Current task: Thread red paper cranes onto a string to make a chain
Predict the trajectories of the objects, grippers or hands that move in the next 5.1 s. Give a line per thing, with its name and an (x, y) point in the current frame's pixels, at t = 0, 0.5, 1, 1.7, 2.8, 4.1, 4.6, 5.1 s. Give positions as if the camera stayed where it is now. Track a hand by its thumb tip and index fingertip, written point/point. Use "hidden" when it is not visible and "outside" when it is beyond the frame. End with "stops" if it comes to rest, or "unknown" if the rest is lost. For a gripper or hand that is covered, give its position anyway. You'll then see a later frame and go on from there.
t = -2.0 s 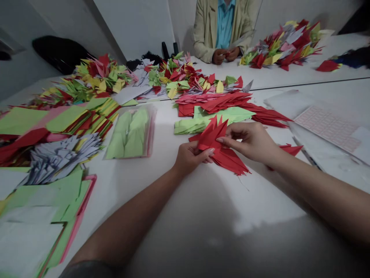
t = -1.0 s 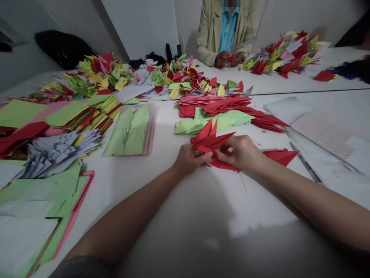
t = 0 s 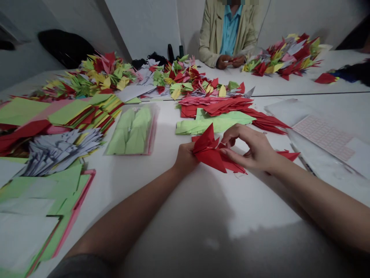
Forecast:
small bunch of red paper cranes: (208, 149) (212, 155) (210, 159) (215, 143) (208, 150) (210, 161) (210, 155) (210, 157)
right hand: (226, 150)/(223, 147) (220, 157)/(218, 158) (215, 156)/(210, 154) (223, 144)/(218, 142) (213, 147)/(213, 143) (209, 158)/(211, 157) (213, 149)/(213, 153) (215, 145)/(215, 150)

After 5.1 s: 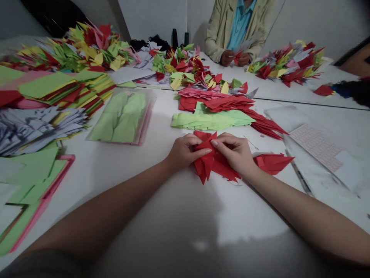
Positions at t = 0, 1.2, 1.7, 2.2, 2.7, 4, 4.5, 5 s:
small bunch of red paper cranes: (205, 155) (207, 151) (205, 148) (210, 138) (209, 151) (209, 158) (209, 162) (208, 162)
chain of threaded red paper cranes: (224, 168) (224, 168) (224, 168) (224, 168) (224, 168) (229, 176) stops
left hand: (211, 151)/(204, 151) (204, 145)/(208, 145) (201, 141)/(201, 142) (191, 130)/(190, 125) (199, 143)/(206, 144) (211, 156)/(204, 157) (211, 159)/(203, 161) (212, 161)/(211, 156)
right hand: (213, 143)/(211, 147) (215, 146)/(212, 145) (216, 144)/(212, 144) (222, 135)/(221, 135) (218, 144)/(214, 143) (210, 150)/(214, 154) (216, 138)/(221, 148) (215, 137)/(220, 150)

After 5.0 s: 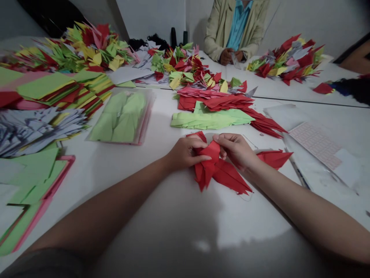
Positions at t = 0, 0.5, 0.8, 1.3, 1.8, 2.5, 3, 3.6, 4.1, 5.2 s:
small bunch of red paper cranes: (207, 161) (209, 160) (212, 151) (218, 141) (211, 132) (211, 141) (211, 144) (212, 143) (210, 142) (206, 136)
chain of threaded red paper cranes: (231, 176) (233, 181) (233, 181) (233, 177) (220, 155) (220, 159) stops
left hand: (212, 160)/(211, 155) (211, 161)/(205, 164) (200, 144)/(207, 155) (207, 147)/(203, 149) (198, 137)/(198, 136) (205, 148)/(207, 146) (206, 153)/(205, 154) (207, 153)/(205, 152) (206, 151)/(204, 156) (204, 146)/(207, 147)
right hand: (214, 136)/(220, 149) (215, 135)/(219, 146) (222, 127)/(228, 141) (235, 117)/(230, 117) (228, 133)/(225, 131) (220, 148)/(216, 147) (219, 150)/(216, 150) (217, 152)/(215, 152) (222, 147)/(221, 145) (222, 148)/(219, 146)

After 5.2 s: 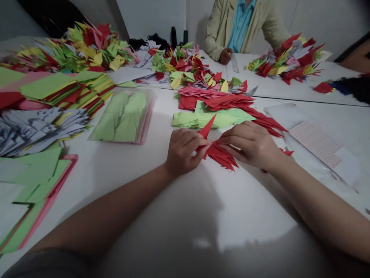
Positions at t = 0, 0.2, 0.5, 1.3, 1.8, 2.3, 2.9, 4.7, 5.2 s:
small bunch of red paper cranes: (207, 135) (207, 135) (207, 136) (212, 135) (213, 140) (214, 155) (213, 145) (204, 139) (203, 147)
left hand: (206, 145)/(208, 146) (206, 146)/(209, 145) (207, 147)/(209, 147) (206, 148)/(202, 136) (205, 148)/(204, 149) (207, 154)/(206, 158) (207, 151)/(204, 157) (205, 148)/(205, 146) (211, 151)/(201, 155)
right hand: (223, 146)/(220, 145) (223, 146)/(221, 146) (221, 149)/(218, 150) (233, 135)/(236, 133) (223, 148)/(219, 147) (216, 158)/(210, 157) (223, 148)/(223, 147) (228, 145)/(225, 144) (219, 153)/(214, 152)

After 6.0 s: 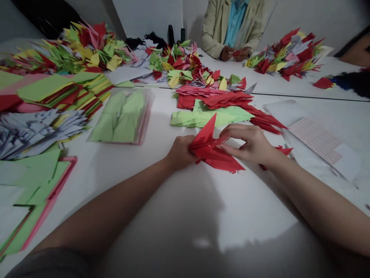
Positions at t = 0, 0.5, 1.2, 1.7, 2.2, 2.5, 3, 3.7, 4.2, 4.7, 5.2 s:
small bunch of red paper cranes: (205, 143) (209, 142) (202, 144) (200, 144) (201, 147) (202, 145) (205, 136) (208, 137) (209, 140) (209, 137) (205, 133)
left hand: (202, 154)/(201, 156) (212, 156)/(203, 157) (209, 153)/(208, 150) (211, 153)/(207, 155) (208, 154)/(205, 154) (209, 154)/(207, 152) (201, 145)/(203, 154) (206, 147)/(206, 154) (205, 151)/(204, 159) (205, 148)/(203, 157) (202, 139)/(203, 148)
right hand: (221, 149)/(221, 149) (219, 147)/(220, 146) (227, 137)/(224, 138) (214, 152)/(209, 149) (210, 155)/(207, 147) (208, 155)/(208, 145) (225, 140)/(226, 122) (212, 145)/(212, 146) (211, 148)/(211, 148) (238, 122)/(236, 123) (217, 139)/(218, 140)

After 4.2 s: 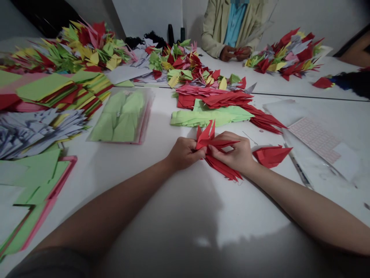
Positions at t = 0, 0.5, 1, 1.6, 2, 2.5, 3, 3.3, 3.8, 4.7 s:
small bunch of red paper cranes: (209, 140) (209, 137) (206, 132) (205, 131) (207, 134) (207, 134) (204, 131) (209, 128) (207, 131) (207, 137)
left hand: (205, 150)/(204, 158) (205, 147)/(203, 156) (202, 138)/(203, 147) (207, 145)/(204, 146) (206, 147)/(201, 147) (207, 147)/(203, 148) (206, 145)/(201, 149) (204, 139)/(197, 140) (199, 137)/(198, 135) (204, 146)/(198, 154)
right hand: (211, 147)/(211, 147) (238, 121)/(236, 122) (217, 139)/(218, 140) (211, 142)/(217, 139) (214, 146)/(217, 148) (213, 145)/(218, 148) (224, 134)/(222, 133) (218, 140)/(220, 140) (219, 143)/(219, 139) (219, 143)/(219, 144)

